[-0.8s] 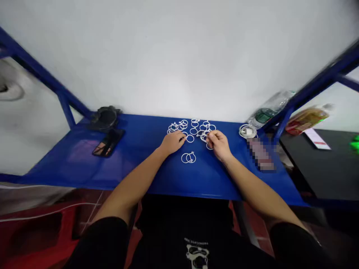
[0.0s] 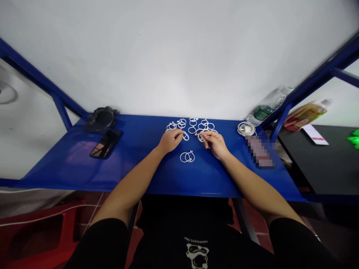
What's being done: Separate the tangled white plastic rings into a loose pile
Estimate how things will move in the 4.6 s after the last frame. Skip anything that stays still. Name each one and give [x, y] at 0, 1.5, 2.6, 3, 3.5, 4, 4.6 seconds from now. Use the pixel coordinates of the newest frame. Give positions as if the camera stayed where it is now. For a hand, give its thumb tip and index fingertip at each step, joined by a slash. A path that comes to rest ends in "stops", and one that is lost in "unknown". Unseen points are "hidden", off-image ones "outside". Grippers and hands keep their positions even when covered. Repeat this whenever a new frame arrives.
white plastic ring: [186, 137] [189, 150] stops
white plastic ring: hidden [183, 135] [184, 139] [184, 140] [180, 137] [176, 140] [180, 134]
white plastic ring: [202, 137] [208, 142] [208, 141] [208, 139] [207, 138] stops
left hand: [181, 134]/[184, 134] [178, 136]/[184, 138] [183, 138]/[187, 135] [184, 138]/[184, 135] [182, 134]/[184, 134] [178, 127]/[181, 134] [180, 132]/[183, 129]

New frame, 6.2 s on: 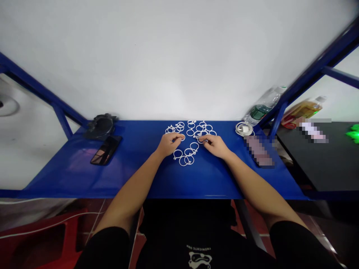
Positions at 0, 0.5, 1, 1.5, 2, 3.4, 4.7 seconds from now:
white plastic ring: hidden [171, 135] [173, 134] [174, 130] [192, 145] [204, 138] [190, 144]
left hand: [180, 138]/[184, 137] [174, 141]/[174, 136] [174, 138]/[176, 130] [177, 135]/[175, 126] [194, 149]/[194, 147] [177, 138]/[182, 138] [189, 149]/[191, 140]
right hand: [204, 143]/[198, 140] [198, 148]/[194, 147] [197, 149]/[191, 146] [198, 146]/[194, 141] [196, 144]/[195, 140] [210, 138]/[206, 137] [203, 146]/[195, 141]

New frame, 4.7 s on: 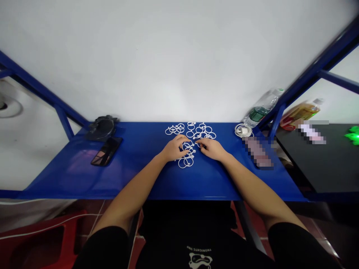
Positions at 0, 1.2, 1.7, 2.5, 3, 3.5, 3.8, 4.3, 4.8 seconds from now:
white plastic ring: hidden [180, 139] [179, 139] [175, 136] [178, 137] [180, 140] [188, 146] stops
left hand: [188, 150]/[191, 141] [178, 141]/[180, 141] [180, 139]/[180, 138] [175, 136]/[180, 134] [175, 140]/[181, 142] [178, 143]/[182, 144] [175, 136]/[179, 135] [174, 137]/[173, 138] [177, 136]/[177, 137]
right hand: [203, 147]/[195, 143] [201, 146]/[196, 148] [202, 147]/[199, 151] [202, 146]/[195, 148] [204, 148]/[196, 143] [207, 139]/[203, 135] [205, 141]/[203, 137] [204, 140]/[201, 137] [206, 135]/[204, 130]

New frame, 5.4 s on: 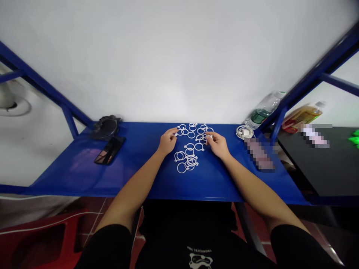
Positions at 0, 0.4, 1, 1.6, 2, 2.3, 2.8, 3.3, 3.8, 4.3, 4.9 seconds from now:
white plastic ring: [175, 134] [173, 138] [176, 139] [176, 141] [175, 140] [179, 149] stops
left hand: [174, 137]/[178, 131] [175, 134]/[176, 132] [176, 139]/[179, 139] [174, 137]/[178, 139] [173, 137]/[178, 140] [178, 142]/[183, 140] [174, 136]/[176, 132] [175, 138]/[174, 134] [176, 139]/[174, 141] [175, 135]/[175, 134] [174, 134]/[179, 133]
right hand: [206, 136]/[204, 133] [206, 136]/[203, 133] [207, 139]/[201, 136] [210, 141]/[201, 140] [203, 152]/[192, 146] [209, 143]/[201, 140] [206, 142]/[200, 141] stops

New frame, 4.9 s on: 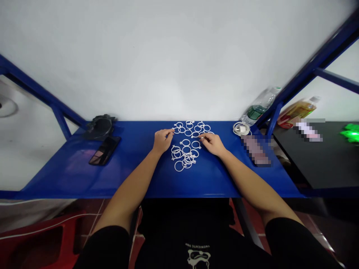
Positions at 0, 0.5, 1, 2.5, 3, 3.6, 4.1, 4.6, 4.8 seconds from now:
white plastic ring: hidden [177, 130] [177, 130] [177, 130] [171, 135] [170, 131] [170, 129] stops
right hand: [202, 139]/[198, 138] [203, 139]/[198, 139] [206, 140]/[199, 139] [206, 135]/[203, 134] [205, 136]/[202, 134] [205, 136]/[202, 134] [206, 135]/[202, 135] [207, 138]/[202, 139] [209, 137]/[202, 138]

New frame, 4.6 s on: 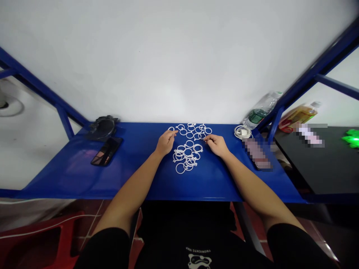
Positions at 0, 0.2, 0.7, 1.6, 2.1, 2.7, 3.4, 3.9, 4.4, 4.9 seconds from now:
white plastic ring: [171, 131] [170, 129] [172, 131] [182, 140] [181, 146] hidden hidden hidden hidden hidden
white plastic ring: [206, 137] [205, 141] [200, 140] [198, 147] [198, 147] hidden hidden hidden hidden hidden
white plastic ring: hidden hidden hidden hidden hidden [187, 144] [170, 136] [171, 132] [173, 131] [174, 136]
white plastic ring: hidden hidden hidden [201, 137] [201, 139] [196, 144] [210, 134] [209, 135] [208, 137] [208, 137]
left hand: [172, 136]/[178, 132] [172, 137]/[179, 134] [173, 138]/[180, 138] [178, 138]/[180, 136] [182, 141]/[180, 145] [189, 146]/[191, 145] [175, 133]/[174, 131] [173, 133]/[175, 130] [173, 135]/[177, 131] [172, 138]/[178, 138]
right hand: [208, 141]/[203, 141] [210, 139]/[204, 140] [207, 147]/[199, 133] [203, 144]/[197, 137] [203, 142]/[201, 143] [197, 146]/[193, 143] [209, 134]/[207, 134] [209, 136]/[204, 136] [207, 137]/[202, 136] [209, 139]/[203, 141]

